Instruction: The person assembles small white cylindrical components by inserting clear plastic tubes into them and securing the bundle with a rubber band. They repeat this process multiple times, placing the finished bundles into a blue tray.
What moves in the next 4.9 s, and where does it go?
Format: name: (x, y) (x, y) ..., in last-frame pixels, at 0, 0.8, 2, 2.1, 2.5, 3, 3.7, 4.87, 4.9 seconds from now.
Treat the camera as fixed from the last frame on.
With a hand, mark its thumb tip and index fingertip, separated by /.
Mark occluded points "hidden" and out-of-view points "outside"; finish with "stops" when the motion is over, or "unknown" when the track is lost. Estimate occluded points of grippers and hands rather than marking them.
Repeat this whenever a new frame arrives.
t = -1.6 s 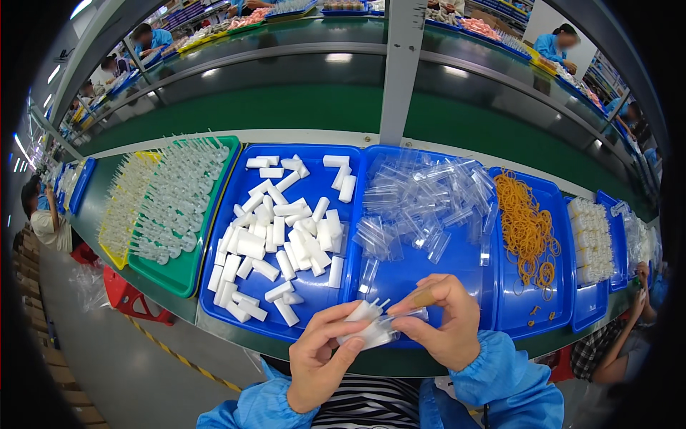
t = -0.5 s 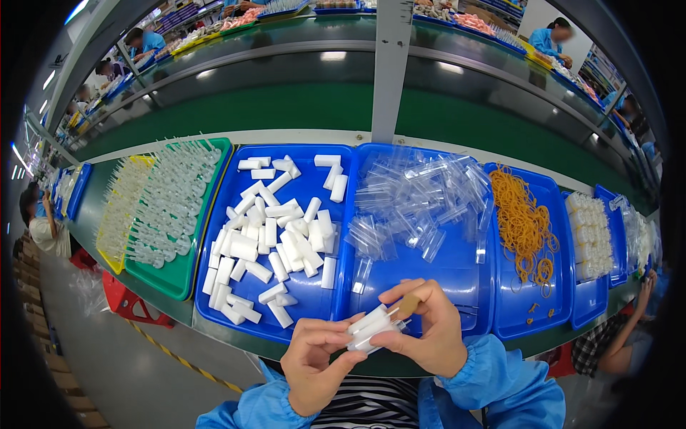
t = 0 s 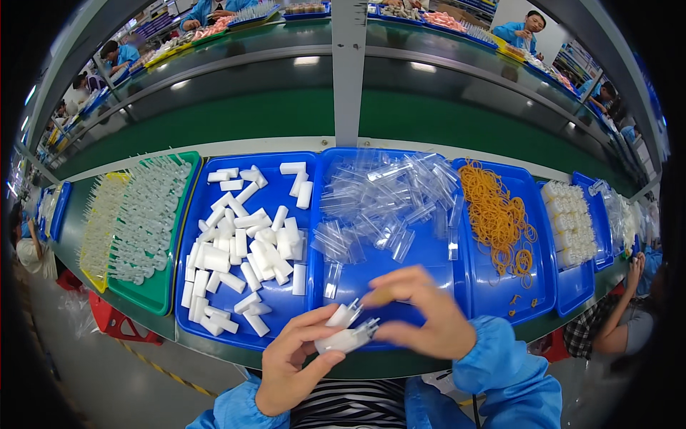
bundle of white cylinders: (345, 330) (347, 329) (335, 322) (334, 320) (332, 314) (342, 310) (358, 320) (350, 325) (349, 326)
clear plastic tube: hidden (411, 281) (366, 318) (365, 316) (355, 306) (352, 306) hidden hidden hidden
left hand: (341, 355)/(337, 327) (339, 348)/(339, 329) (338, 338)/(332, 320) (339, 338)/(332, 317) (335, 335)/(327, 305) (354, 351)/(334, 300) (346, 341)/(341, 309) (346, 347)/(343, 321) (346, 347)/(344, 321)
right hand: (380, 327)/(383, 298) (407, 292)/(412, 264) (359, 333)/(365, 305) (361, 330)/(364, 301) (354, 322)/(354, 286) (346, 337)/(349, 271) (361, 343)/(357, 298) (407, 280)/(415, 247) (402, 285)/(412, 251)

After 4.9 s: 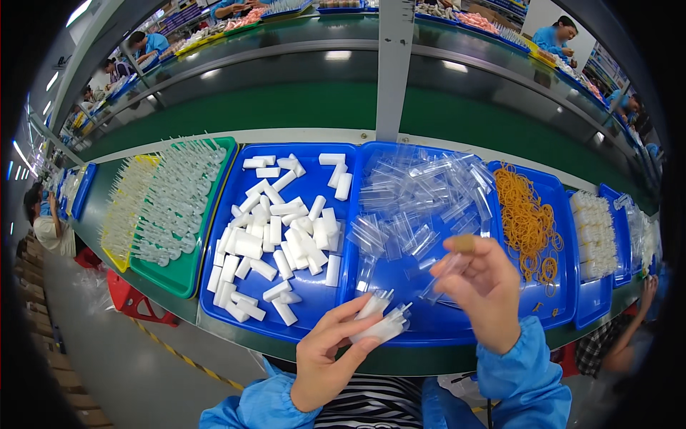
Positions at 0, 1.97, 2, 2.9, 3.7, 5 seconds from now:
bundle of white cylinders: (379, 320) (374, 303) (375, 300) (391, 320) (360, 326) (387, 353)
clear plastic tube: (442, 279) (397, 298) (393, 295) (392, 316) hidden hidden
black tweezers: (442, 302) (442, 302) (442, 302) (442, 302) (442, 302) (423, 317)
left hand: (374, 341)/(374, 314) (380, 323)/(378, 294) (378, 321)/(376, 291) (376, 333)/(375, 297) (383, 345)/(387, 306) (411, 379)/(410, 360)
right hand: (437, 282)/(449, 248) (383, 316)/(401, 274) (384, 319)/(401, 272) (383, 349)/(386, 292) (431, 325)/(437, 283) (424, 323)/(432, 309)

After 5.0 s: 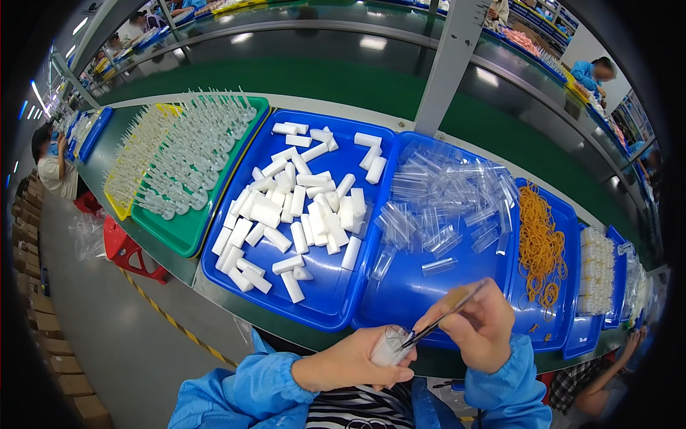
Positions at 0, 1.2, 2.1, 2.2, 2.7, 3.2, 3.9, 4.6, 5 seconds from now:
bundle of white cylinders: (390, 346) (392, 342) (378, 319) (366, 308) (383, 336) (384, 337) (342, 317) (358, 323) (358, 325)
black tweezers: (443, 315) (440, 309) (484, 287) (483, 281) (466, 296) (450, 302) (418, 316) (430, 328) (430, 328)
left hand: (410, 377)/(411, 358) (411, 367)/(404, 341) (386, 326)/(395, 294) (385, 317)/(394, 293) (408, 364)/(409, 329) (409, 360)/(404, 328) (378, 342)/(364, 308) (386, 342)/(378, 327) (387, 344)/(380, 330)
right hand: (440, 321)/(448, 309) (438, 317)/(450, 301) (494, 282)/(499, 273) (495, 277)/(497, 268) (465, 299)/(476, 287) (446, 311)/(457, 297) (429, 322)/(434, 313) (523, 273)/(528, 270) (518, 271)/(523, 267)

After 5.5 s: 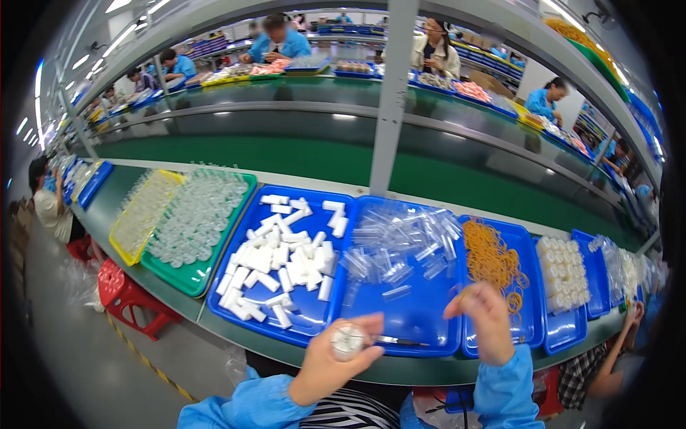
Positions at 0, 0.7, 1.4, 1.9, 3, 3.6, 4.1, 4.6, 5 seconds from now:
bundle of white cylinders: (348, 342) (387, 361) (294, 309) (400, 352) (396, 350) (393, 343) (393, 331) (388, 347) (384, 331)
orange rubber band: (467, 300) (408, 360) (386, 307) hidden (388, 358) (389, 347) (389, 341) (390, 352) (378, 342)
left hand: (381, 350)/(372, 339) (401, 381)/(398, 369) (346, 310)/(330, 294) (392, 360)/(393, 312) (385, 359)/(372, 305) (385, 383)/(376, 321) (386, 372)/(377, 319) (377, 374)/(371, 335) (367, 354)/(370, 332)
right hand: (467, 300)/(462, 302) (391, 384)/(365, 339) (519, 264)/(484, 276) (382, 391)/(393, 321) (370, 373)/(378, 336) (396, 373)/(398, 324) (392, 366)/(400, 318) (408, 368)/(405, 334) (403, 353)/(400, 311)

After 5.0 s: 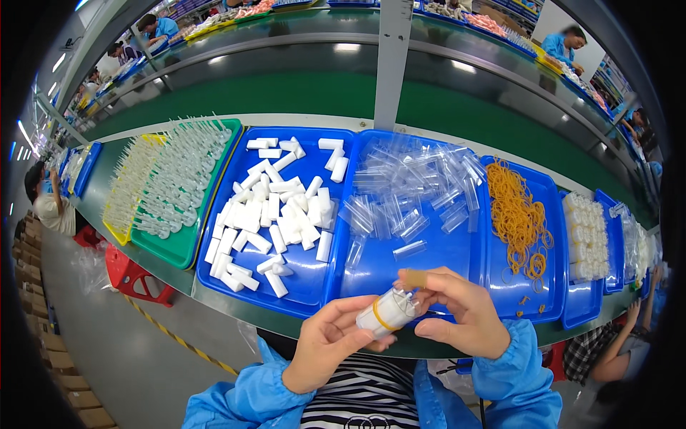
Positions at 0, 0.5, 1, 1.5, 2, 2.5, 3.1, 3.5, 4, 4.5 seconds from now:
bundle of white cylinders: (387, 313) (396, 317) (389, 340) (475, 315) (599, 288) (597, 291) (592, 296) stops
orange rubber band: (382, 316) (395, 317) (389, 338) (465, 320) hidden hidden hidden hidden hidden hidden
white pronged plastic base: hidden hidden hidden hidden hidden hidden (179, 207) (252, 273) (259, 291) (240, 293)
white cylindrical component: hidden hidden hidden hidden hidden hidden (277, 274) (277, 266) (276, 255) (267, 261)
left hand: (368, 332)/(373, 300) (377, 331)/(382, 308) (379, 363)/(380, 309) (410, 358)/(422, 304) (378, 323)/(383, 290) (196, 270)/(193, 263) (189, 223)/(185, 216) (253, 287)/(243, 271) (268, 307)/(253, 295) (245, 307)/(232, 297)
right hand: (410, 332)/(408, 280) (401, 342)/(406, 278) (399, 364)/(400, 307) (473, 331)/(483, 286) (596, 283)/(606, 284) unknown

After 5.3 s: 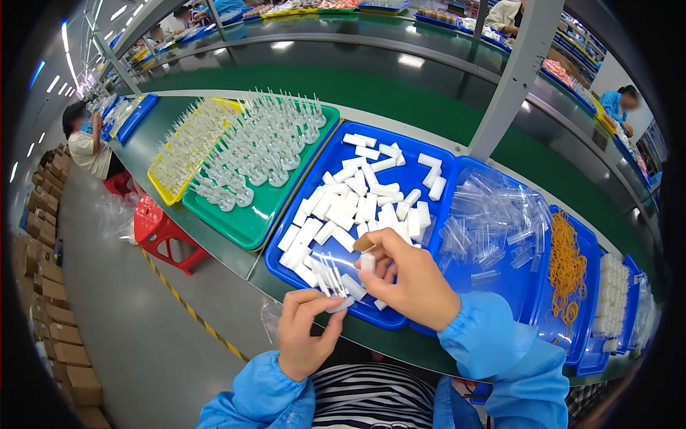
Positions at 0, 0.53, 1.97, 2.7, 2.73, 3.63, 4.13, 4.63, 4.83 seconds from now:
white pronged plastic base: (337, 296) (372, 296) (324, 298) (352, 323) (351, 324) (329, 300) (362, 308) (359, 308) (356, 301)
white cylindrical component: (367, 265) (390, 286) (335, 286) (363, 330) (361, 331) (340, 288) (376, 299) hidden hidden
white cylindrical component: hidden hidden (362, 266) (356, 327) (353, 329) (331, 288) hidden hidden hidden
white cylindrical component: hidden hidden hidden hidden hidden (347, 237) (373, 273) (360, 303) (357, 297)
left hand: (341, 311)/(336, 300) (372, 316)/(376, 305) (327, 314)/(326, 309) (354, 339)/(339, 328) (352, 340)/(337, 330) (334, 317)/(338, 309) (352, 331)/(369, 326) (357, 319)/(349, 314) (354, 318)/(340, 304)
right hand: (362, 278)/(360, 251) (397, 282)/(391, 262) (364, 270)/(364, 258) (367, 330)/(370, 308) (365, 331)/(368, 309) (351, 243)/(349, 230) (380, 270)/(378, 261) (372, 297)/(365, 281) (371, 295)/(366, 274)

